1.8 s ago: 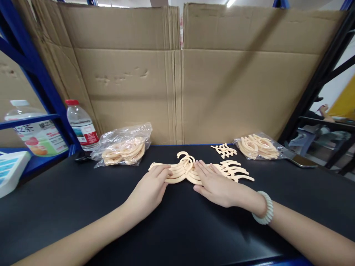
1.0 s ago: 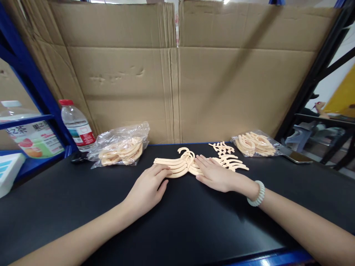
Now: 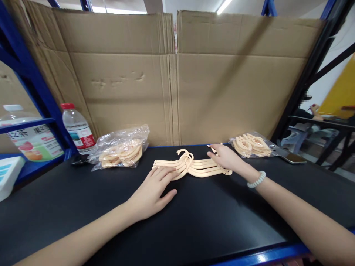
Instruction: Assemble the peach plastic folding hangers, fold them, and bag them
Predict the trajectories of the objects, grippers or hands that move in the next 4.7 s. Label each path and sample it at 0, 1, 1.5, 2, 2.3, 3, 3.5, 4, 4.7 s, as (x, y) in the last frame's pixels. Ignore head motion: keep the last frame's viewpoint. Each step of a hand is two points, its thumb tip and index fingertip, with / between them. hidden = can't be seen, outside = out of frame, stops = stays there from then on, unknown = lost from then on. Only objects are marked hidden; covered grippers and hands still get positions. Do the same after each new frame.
peach plastic folding hanger: (189, 171) (189, 171) (188, 173) (192, 168) (194, 164) (193, 164) (193, 164) (193, 164) (192, 160)
peach plastic folding hanger: (189, 167) (189, 167) (188, 167) (191, 163) (193, 160) (191, 157) stops
peach plastic folding hanger: (188, 163) (188, 163) (187, 163) (190, 159) (192, 157) (189, 154) stops
peach plastic folding hanger: (186, 160) (186, 160) (185, 159) (188, 156) (190, 152) stops
small curved peach hanger end piece: hidden hidden hidden hidden hidden (209, 147) (206, 135) (178, 180) (153, 164)
left hand: (174, 190)/(181, 177) (174, 192)/(180, 176) (171, 188)/(179, 177) (175, 191)/(181, 177) (176, 191)/(181, 177) (179, 198)/(187, 194) (180, 201)/(189, 194) (184, 187)/(181, 185) (171, 171)/(165, 174)
right hand: (209, 152)/(209, 147) (214, 150)/(207, 148) (197, 174)/(196, 158) (199, 169)/(198, 156) (200, 167)/(199, 155) (210, 148)/(209, 149) (206, 138)/(203, 139) (180, 177)/(179, 174) (199, 164)/(200, 163)

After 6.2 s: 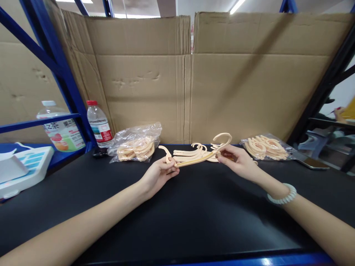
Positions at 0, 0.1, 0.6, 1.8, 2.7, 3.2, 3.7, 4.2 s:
peach plastic folding hanger: (216, 151) (216, 152) (216, 152) (211, 155) (216, 147) (210, 167) (209, 170) (207, 170)
small curved peach hanger end piece: (168, 153) (168, 153) (168, 153) (163, 154) (163, 160) (159, 177) (158, 180) (157, 180)
left hand: (176, 163)/(172, 164) (176, 163)/(173, 165) (177, 162)/(175, 165) (174, 171)/(168, 164) (184, 166)/(183, 173) (203, 215)/(212, 205) (204, 218)/(211, 204) (203, 219)/(212, 206)
right hand: (218, 158)/(217, 158) (218, 158)/(217, 158) (218, 157)/(217, 159) (215, 161)/(214, 162) (218, 152)/(216, 147) (212, 174)/(210, 175) stops

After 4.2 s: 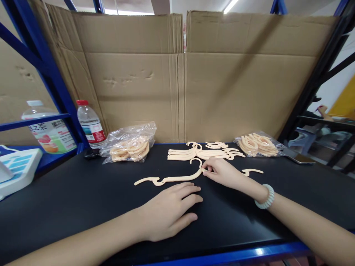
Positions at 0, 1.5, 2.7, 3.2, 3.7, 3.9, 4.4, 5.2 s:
peach plastic folding hanger: (197, 153) (197, 153) (197, 153) (197, 153) (197, 154) (196, 153) (203, 140) (213, 145)
small curved peach hanger end piece: hidden (226, 145) (209, 134) (175, 159) (151, 149) (151, 150) (146, 154) (156, 153)
left hand: (195, 216)/(204, 203) (193, 209)/(203, 202) (191, 199)/(199, 190) (183, 169)/(179, 167) (161, 152)/(157, 155) (161, 153)/(158, 154) (165, 155)/(162, 152) (172, 159)/(165, 162)
right hand: (204, 172)/(203, 172) (227, 145)/(224, 146) (213, 137)/(210, 138) (180, 175)/(174, 162) (208, 155)/(206, 157) (206, 158)/(207, 161) (210, 148)/(210, 146) (221, 151)/(216, 148)

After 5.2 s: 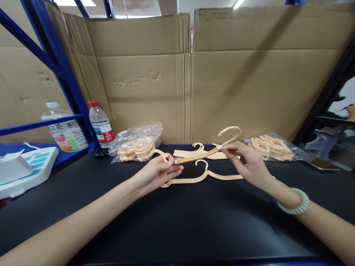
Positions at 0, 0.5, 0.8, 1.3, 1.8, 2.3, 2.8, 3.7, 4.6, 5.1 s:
peach plastic folding hanger: (221, 147) (223, 149) (222, 151) (214, 152) (216, 142) (207, 167) (208, 177) (208, 172) stops
small curved peach hanger end piece: (161, 154) (162, 154) (161, 154) (156, 156) (158, 158) (152, 195) (150, 188) (155, 179) (157, 178) (157, 177)
left hand: (178, 160)/(171, 164) (178, 162)/(172, 165) (176, 166)/(170, 167) (173, 166)/(167, 166) (174, 160)/(174, 165) (209, 236)/(214, 239) (202, 220)/(202, 210) (200, 218)/(205, 199) (199, 214)/(205, 196) (200, 218)/(209, 202)
right hand: (229, 154)/(224, 150) (230, 155)/(225, 153) (229, 157)/(223, 155) (226, 161)/(219, 157) (227, 155)/(221, 149) (218, 175)/(217, 177) (224, 184)/(224, 186) (222, 179)/(218, 176) (221, 175)/(218, 174) (220, 178)/(217, 172)

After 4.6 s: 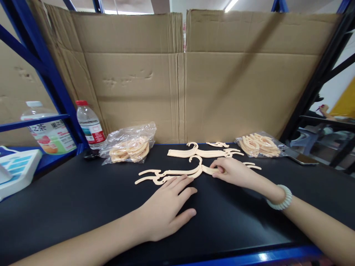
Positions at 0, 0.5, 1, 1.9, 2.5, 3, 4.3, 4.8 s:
small curved peach hanger end piece: hidden hidden hidden hidden hidden hidden (217, 138) (175, 167)
left hand: (193, 212)/(199, 193) (194, 215)/(203, 199) (194, 217)/(205, 202) (195, 218)/(205, 203) (195, 218)/(205, 203) (194, 216)/(204, 203) (193, 218)/(204, 204) (191, 182)/(189, 177)
right hand: (214, 173)/(212, 172) (213, 176)/(211, 170) (212, 186)/(211, 186) (212, 187)/(210, 187) (211, 187)/(211, 187) (211, 176)/(210, 177) (225, 139)/(224, 141) (189, 171)/(190, 178)

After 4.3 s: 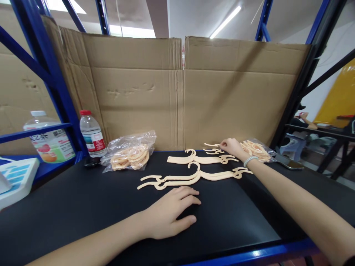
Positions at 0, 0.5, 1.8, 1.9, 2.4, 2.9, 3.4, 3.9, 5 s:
peach plastic folding hanger: (194, 157) (194, 157) (194, 156) (196, 152) (206, 147) (210, 158) (210, 163) (210, 168) (203, 157)
small curved peach hanger end piece: (214, 146) (176, 173) (152, 178) (151, 174) (150, 157) (156, 163) (156, 164) (154, 166) (147, 168)
left hand: (194, 221)/(203, 207) (192, 187)/(189, 182) (176, 170)/(166, 176) (174, 169)/(165, 173) (165, 165)/(165, 160) (169, 168)/(165, 169) (168, 170)/(164, 173) (167, 173)/(161, 174) (165, 170)/(161, 173)
right hand: (221, 146)/(220, 148) (190, 177)/(190, 183) (204, 161)/(206, 163) (205, 159)/(206, 160) (215, 157)/(213, 156) (217, 163)/(214, 162) (217, 165)/(213, 164) (216, 168)/(212, 168) (215, 168)/(210, 164)

